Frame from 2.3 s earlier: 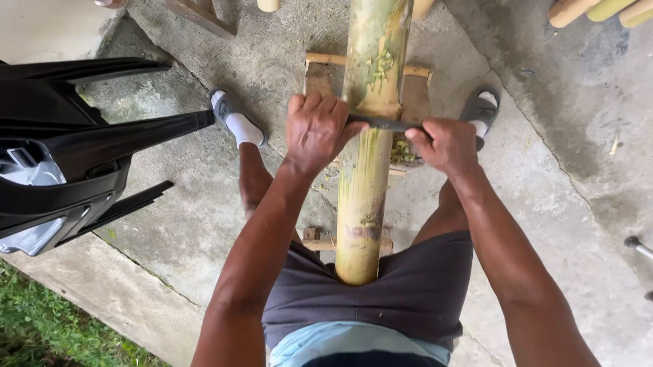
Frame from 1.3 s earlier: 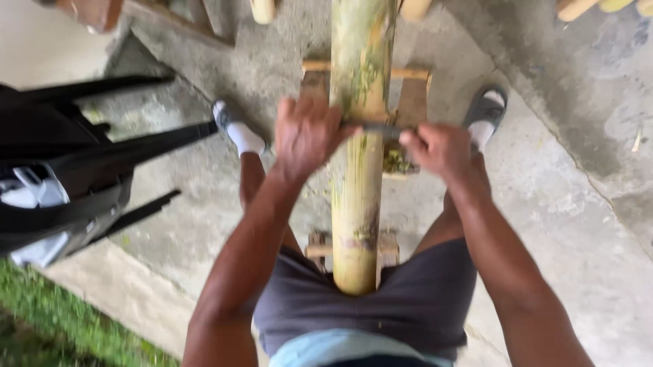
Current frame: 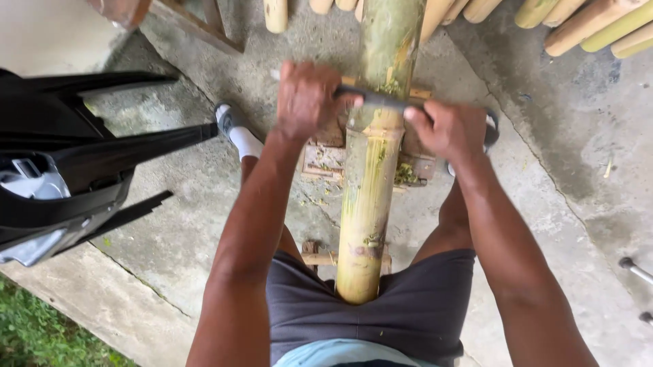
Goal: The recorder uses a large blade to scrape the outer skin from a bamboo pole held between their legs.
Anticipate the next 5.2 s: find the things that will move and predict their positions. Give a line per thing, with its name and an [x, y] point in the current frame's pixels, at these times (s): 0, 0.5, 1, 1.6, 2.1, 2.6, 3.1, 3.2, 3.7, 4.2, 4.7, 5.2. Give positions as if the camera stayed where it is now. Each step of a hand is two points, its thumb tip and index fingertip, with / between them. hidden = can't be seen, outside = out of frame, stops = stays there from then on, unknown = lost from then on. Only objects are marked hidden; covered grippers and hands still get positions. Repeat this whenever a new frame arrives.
long dark metal blade: [382, 100] [382, 135] [387, 123] [386, 144] [377, 173] [377, 202] [381, 158] [379, 191] [375, 134] [379, 200] [377, 165] [381, 174]
left hand: [366, 99]/[333, 95] [367, 129]/[336, 118] [369, 128]/[338, 117] [369, 141]/[344, 127] [362, 178]/[331, 176] [359, 204]/[332, 204] [361, 163]/[335, 155] [360, 198]/[334, 191] [356, 145]/[335, 127] [357, 207]/[345, 195] [354, 171]/[336, 157] [359, 179]/[336, 170]
right hand: [405, 113]/[429, 127] [406, 139]/[429, 152] [407, 134]/[430, 148] [409, 149]/[425, 161] [399, 180]/[422, 190] [395, 207]/[419, 217] [407, 168]/[426, 180] [399, 200]/[420, 211] [403, 147]/[429, 156] [405, 207]/[425, 217] [401, 174]/[429, 185] [405, 180]/[429, 192]

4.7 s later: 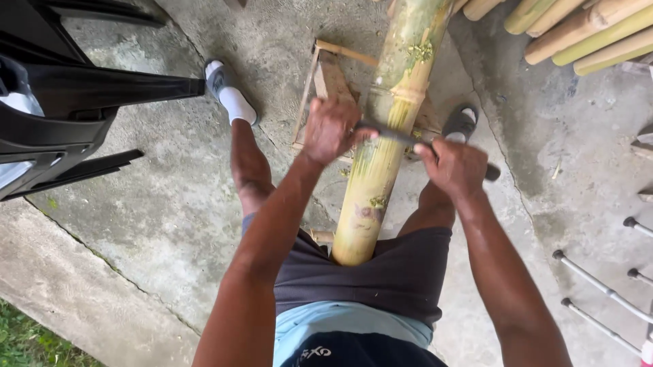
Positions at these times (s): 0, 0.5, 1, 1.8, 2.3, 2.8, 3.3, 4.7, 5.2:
long dark metal blade: [395, 136] [395, 147] [396, 143] [402, 126] [380, 210] [403, 106] [376, 207] [394, 151] [392, 153]
left hand: [377, 136]/[355, 125] [379, 146]/[353, 138] [381, 142]/[355, 138] [389, 125]/[359, 116] [366, 210]/[341, 206] [388, 108]/[359, 94] [361, 211]/[337, 203] [385, 151]/[358, 143] [381, 152]/[356, 146]
right hand: [415, 147]/[438, 160] [415, 156]/[434, 170] [414, 151]/[432, 167] [419, 134]/[437, 148] [397, 216]/[411, 222] [421, 117]/[442, 130] [392, 214]/[410, 220] [410, 161]/[427, 173] [407, 160]/[421, 171]

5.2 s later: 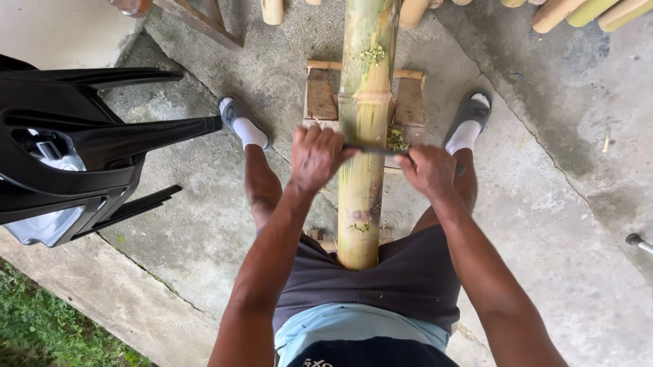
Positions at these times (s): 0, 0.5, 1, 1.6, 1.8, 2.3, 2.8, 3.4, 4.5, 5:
long dark metal blade: [377, 151] [379, 144] [375, 173] [375, 74] [370, 85] [369, 81] [366, 98] [366, 65] [369, 82] [368, 86]
left hand: [361, 152]/[335, 150] [365, 145]/[339, 143] [358, 175]/[333, 178] [353, 76]/[324, 76] [350, 82]/[322, 81] [350, 84]/[321, 81] [348, 94]/[321, 90] [343, 65]/[316, 67] [354, 70]/[329, 62] [352, 80]/[338, 66]
right hand: [396, 155]/[416, 165] [399, 152]/[420, 161] [394, 180]/[414, 187] [396, 82]/[424, 94] [391, 93]/[420, 108] [389, 92]/[420, 102] [387, 97]/[418, 110] [387, 73]/[416, 89] [391, 99]/[409, 120] [393, 107]/[409, 127]

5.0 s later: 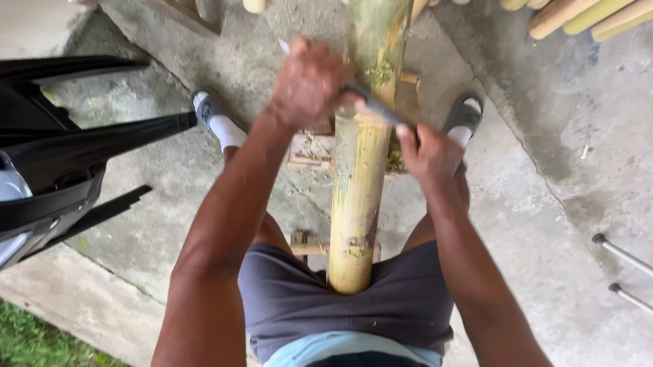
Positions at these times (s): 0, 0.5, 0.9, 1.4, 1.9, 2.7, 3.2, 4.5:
long dark metal blade: [379, 108] [379, 74] [378, 82] [380, 118] [390, 123] [387, 128] [377, 160] [364, 201]
left hand: [364, 106]/[349, 88] [360, 79]/[330, 69] [353, 97]/[324, 84] [361, 115]/[325, 107] [379, 120]/[346, 109] [376, 130]/[353, 108] [361, 164]/[336, 152] [319, 206]/[309, 197]
right hand: [402, 128]/[417, 149] [402, 99]/[420, 117] [398, 93]/[426, 109] [404, 130]/[427, 146] [412, 129]/[427, 147] [404, 141]/[415, 152] [393, 171]/[412, 184] [390, 205]/[398, 187]

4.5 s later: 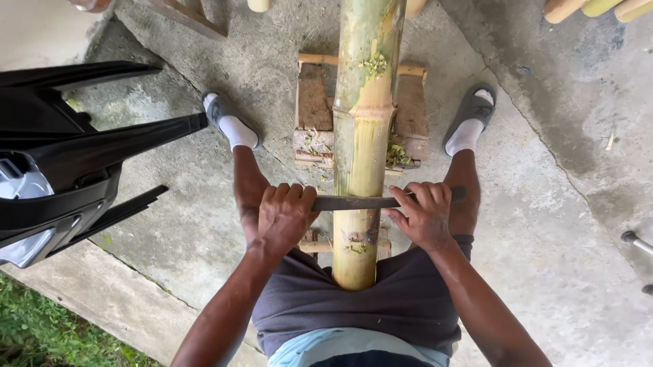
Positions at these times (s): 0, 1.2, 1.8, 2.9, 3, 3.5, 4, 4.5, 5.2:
long dark metal blade: [359, 203] [364, 141] [367, 138] [370, 134] [371, 132] [368, 115] [369, 130] [366, 78] [373, 116]
left hand: [315, 209]/[303, 200] [309, 138]/[303, 142] [317, 150]/[308, 143] [320, 149]/[313, 148] [316, 145]/[308, 145] [310, 119]/[301, 133] [310, 139]/[306, 147] [311, 76]/[303, 68] [343, 100]/[315, 100]
right hand: [386, 207]/[394, 189] [396, 138]/[403, 123] [419, 109]/[410, 112] [421, 79]/[423, 103] [422, 71]/[425, 96] [424, 53]/[431, 80] [419, 64]/[430, 92] [394, 84]/[423, 80] [401, 121]/[430, 130]

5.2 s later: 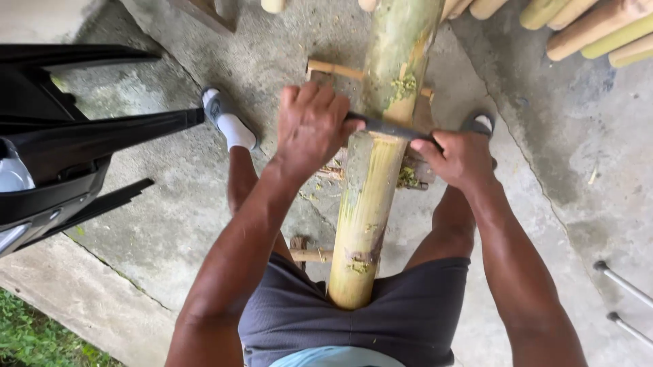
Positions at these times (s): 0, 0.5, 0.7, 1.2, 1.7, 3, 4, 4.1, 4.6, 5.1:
long dark metal blade: [389, 129] [390, 101] [391, 113] [371, 210] [379, 152] [378, 160] [369, 223] [377, 189] [372, 182] [363, 237]
left hand: [364, 112]/[335, 110] [370, 94]/[342, 85] [366, 113]/[340, 107] [349, 210]/[325, 207] [350, 152]/[329, 140] [347, 162]/[330, 147] [344, 228]/[324, 220] [347, 191]/[327, 182] [342, 183]/[320, 177] [337, 241]/[319, 233]
right hand: [414, 137]/[439, 147] [409, 124]/[433, 139] [413, 129]/[436, 142] [391, 221]/[416, 231] [401, 168]/[431, 178] [401, 172]/[429, 181] [391, 236]/[416, 243] [397, 203]/[424, 211] [390, 194]/[420, 203] [385, 246]/[410, 252]

